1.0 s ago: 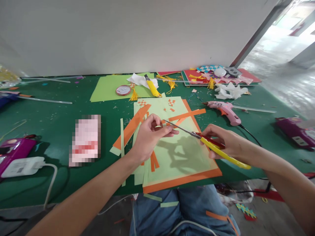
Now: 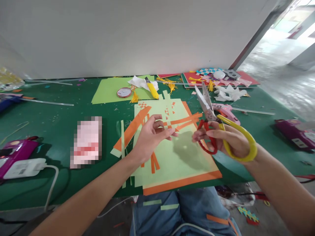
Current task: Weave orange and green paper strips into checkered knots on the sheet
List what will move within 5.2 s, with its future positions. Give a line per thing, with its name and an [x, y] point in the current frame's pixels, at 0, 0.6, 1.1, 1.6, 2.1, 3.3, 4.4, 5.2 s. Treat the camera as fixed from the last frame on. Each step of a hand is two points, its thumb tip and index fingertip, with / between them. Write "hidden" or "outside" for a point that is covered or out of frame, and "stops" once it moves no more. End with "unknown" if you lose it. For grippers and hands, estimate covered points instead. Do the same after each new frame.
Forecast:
scissors with red and yellow handles: [217, 125] [197, 122] [199, 118] [204, 113] [202, 113] [229, 134] [207, 134] [206, 134]
woven orange and green paper knot: [169, 126] [174, 129] [172, 126] [177, 131] [172, 128] [166, 121] [167, 123] [167, 124]
left hand: [174, 128]/[166, 121] [180, 133]/[172, 131] [177, 131]/[170, 129] [179, 131]/[175, 135] [172, 136]/[171, 131] [172, 124]/[168, 131] [173, 126]/[170, 131] [173, 127]/[169, 133]
right hand: [204, 131]/[202, 131] [184, 134]/[185, 128] [187, 125]/[186, 123] [188, 121]/[187, 116] [182, 120]/[189, 119] [222, 145]/[220, 135] [198, 142]/[201, 134] [198, 142]/[200, 134]

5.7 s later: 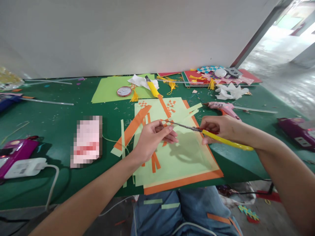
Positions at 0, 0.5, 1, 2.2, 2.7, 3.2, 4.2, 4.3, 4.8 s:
scissors with red and yellow handles: [207, 133] [207, 133] [206, 133] [211, 131] [197, 133] stops
woven orange and green paper knot: [168, 123] [168, 122] [168, 122] [166, 120] [169, 123] [173, 130] [178, 128] [176, 126] [164, 114]
left hand: [175, 126]/[171, 131] [175, 126]/[171, 131] [175, 126]/[172, 131] [172, 122]/[167, 130] [176, 127]/[171, 134] [181, 135]/[179, 137] [182, 132]/[181, 140] [180, 130]/[180, 138] [166, 118]/[170, 128]
right hand: [199, 142]/[203, 133] [199, 142]/[204, 134] [199, 143]/[202, 133] [205, 142]/[206, 131] [197, 133]/[198, 136] [174, 127]/[178, 133] [192, 103]/[190, 112] [209, 85]/[208, 97] [191, 105]/[187, 109]

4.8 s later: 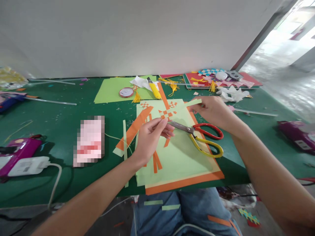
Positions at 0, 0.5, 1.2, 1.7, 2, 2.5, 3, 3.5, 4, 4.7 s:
scissors with red and yellow handles: [198, 135] [198, 135] [198, 134] [213, 135] [215, 141] [209, 143] [205, 141] [204, 141] stops
woven orange and green paper knot: [167, 115] [177, 127] [175, 130] [172, 130] [170, 129] [168, 128] [171, 132] stops
left hand: [168, 119]/[173, 129] [179, 127]/[178, 132] [176, 124]/[173, 130] [174, 122]/[171, 129] [170, 121]/[167, 129] [167, 120]/[164, 128] [171, 124]/[168, 131] stops
right hand: [193, 107]/[189, 110] [180, 126]/[182, 131] [201, 139]/[198, 132] [209, 139]/[205, 125] [209, 147]/[199, 136] [204, 150]/[194, 139] [199, 148]/[190, 136] [198, 148]/[189, 136] [197, 149]/[189, 137] [196, 148]/[188, 139]

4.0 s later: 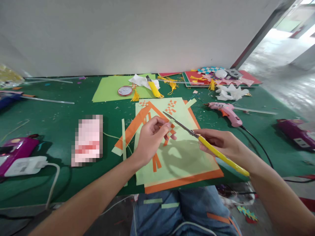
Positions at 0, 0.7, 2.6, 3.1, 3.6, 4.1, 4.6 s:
scissors with red and yellow handles: [202, 139] [201, 140] [216, 139] [212, 139] stops
left hand: [171, 123]/[166, 130] [171, 123]/[167, 130] [178, 128]/[174, 133] stops
right hand: [196, 148]/[188, 135] [195, 147]/[188, 137] [208, 149]/[199, 137] [202, 149]/[194, 138] unknown

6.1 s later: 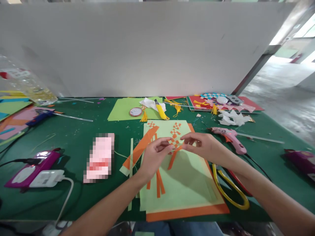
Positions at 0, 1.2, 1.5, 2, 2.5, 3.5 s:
woven orange and green paper knot: [175, 142] [183, 159] stops
orange paper strip offcut: [173, 159] hidden hidden [195, 128] [197, 142] [187, 138]
left hand: [174, 144]/[172, 139] [165, 148]/[171, 150] [166, 146]/[172, 145] [165, 150]/[174, 143] [177, 137]/[174, 131] [177, 138]/[178, 139]
right hand: [183, 145]/[182, 142] [180, 145]/[180, 149] [180, 143]/[178, 144] [191, 134]/[191, 136] [189, 140]/[189, 143] [179, 142]/[177, 141]

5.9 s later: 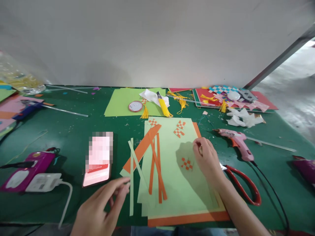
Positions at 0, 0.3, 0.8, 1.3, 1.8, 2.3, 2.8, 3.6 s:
long light green paper strip: [132, 176] [132, 176] [132, 176] [132, 176] [132, 176] [129, 174] [167, 167] [187, 140]
short light green paper strip: [137, 163] [137, 163] [136, 159] [141, 150] [157, 156] stops
right hand: [194, 145]/[194, 148] [190, 148]/[190, 160] [183, 153]/[180, 145] [181, 158]/[177, 149] [176, 163]/[169, 158] [176, 164]/[170, 162] [182, 144]/[178, 143] [195, 124]/[198, 132]

